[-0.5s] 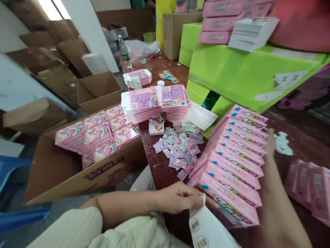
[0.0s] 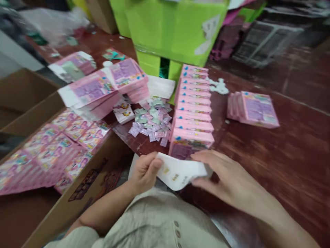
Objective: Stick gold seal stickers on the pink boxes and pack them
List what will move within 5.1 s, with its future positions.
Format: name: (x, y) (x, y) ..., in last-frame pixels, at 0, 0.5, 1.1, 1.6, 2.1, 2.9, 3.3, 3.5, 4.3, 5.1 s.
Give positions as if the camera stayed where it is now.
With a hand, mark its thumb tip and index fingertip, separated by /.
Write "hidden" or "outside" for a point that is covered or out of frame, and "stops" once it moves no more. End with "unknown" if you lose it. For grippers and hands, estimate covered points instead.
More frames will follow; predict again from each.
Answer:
white sheet of gold seal stickers: (180, 172) (190, 185) (190, 183) (180, 187) (174, 180) (174, 162) (175, 160) (173, 159) (176, 151) (182, 138)
left hand: (158, 160)/(161, 171) (173, 170)/(165, 169) (172, 172)/(166, 160) (162, 161)/(158, 163) (159, 156)/(155, 159) (157, 139)/(152, 144) (155, 136)/(150, 142) (156, 137)/(151, 142) (159, 127)/(154, 134) (168, 113)/(164, 119)
right hand: (200, 187)/(195, 165) (219, 182)/(219, 175) (213, 180)/(215, 174) (220, 175)/(213, 168) (209, 153)/(208, 151) (208, 153)/(207, 153) (203, 139)/(204, 141) (196, 129)/(199, 129) (197, 119)/(200, 120) (199, 108)/(200, 110)

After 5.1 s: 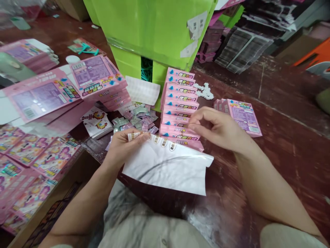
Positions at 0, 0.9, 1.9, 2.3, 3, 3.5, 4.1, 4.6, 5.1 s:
white sheet of gold seal stickers: (168, 165) (177, 148) (180, 146) (179, 133) (175, 128) (178, 131) (187, 137) (184, 137) (182, 125)
left hand: (150, 134)/(145, 139) (161, 132)/(158, 129) (161, 115)/(159, 124) (169, 101)/(167, 112) (167, 98)/(164, 109) (170, 99)/(166, 110) (175, 104)/(170, 114) (173, 105)/(169, 112) (170, 98)/(170, 106)
right hand: (187, 129)/(188, 130) (183, 134)/(190, 136) (181, 110)/(183, 108) (192, 113)/(189, 115) (184, 99)/(186, 99) (184, 98)/(187, 91) (186, 101)/(186, 103) (183, 102)/(184, 101) (183, 102)/(181, 104)

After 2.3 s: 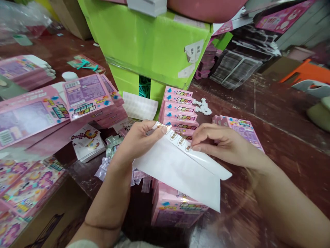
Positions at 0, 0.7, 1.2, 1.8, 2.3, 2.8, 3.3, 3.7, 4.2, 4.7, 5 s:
white sheet of gold seal stickers: (180, 167) (176, 160) (180, 162) (190, 169) (186, 169) (184, 154) (184, 149) (185, 147) (182, 138) (186, 136) (185, 137)
left hand: (168, 128)/(166, 138) (166, 124)/(163, 134) (169, 123)/(165, 134) (175, 128)/(170, 138) (173, 129)/(169, 136) (170, 122)/(170, 129) (167, 119)/(165, 128) (167, 114)/(165, 128) (161, 109)/(160, 124) (165, 114)/(167, 118) (165, 113)/(165, 120)
right hand: (195, 144)/(192, 144) (184, 122)/(186, 122) (184, 120)/(186, 112) (186, 124)/(186, 125) (183, 123)/(184, 121) (183, 125)/(180, 126) (179, 112)/(181, 111) (178, 115)/(178, 117) (179, 103)/(182, 104) (176, 108)/(173, 109) (166, 115)/(169, 118)

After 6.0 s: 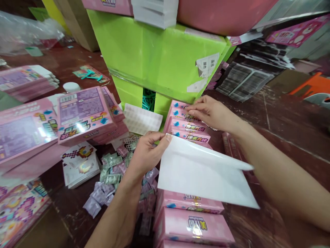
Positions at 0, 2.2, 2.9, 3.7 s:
row of ten pink boxes: (191, 198) (183, 170) outside outside
white sheet of gold seal stickers: (205, 171) hidden (141, 171) (141, 171)
right hand: (186, 113)/(183, 113) (183, 104)/(188, 108) (265, 158)/(242, 155) outside

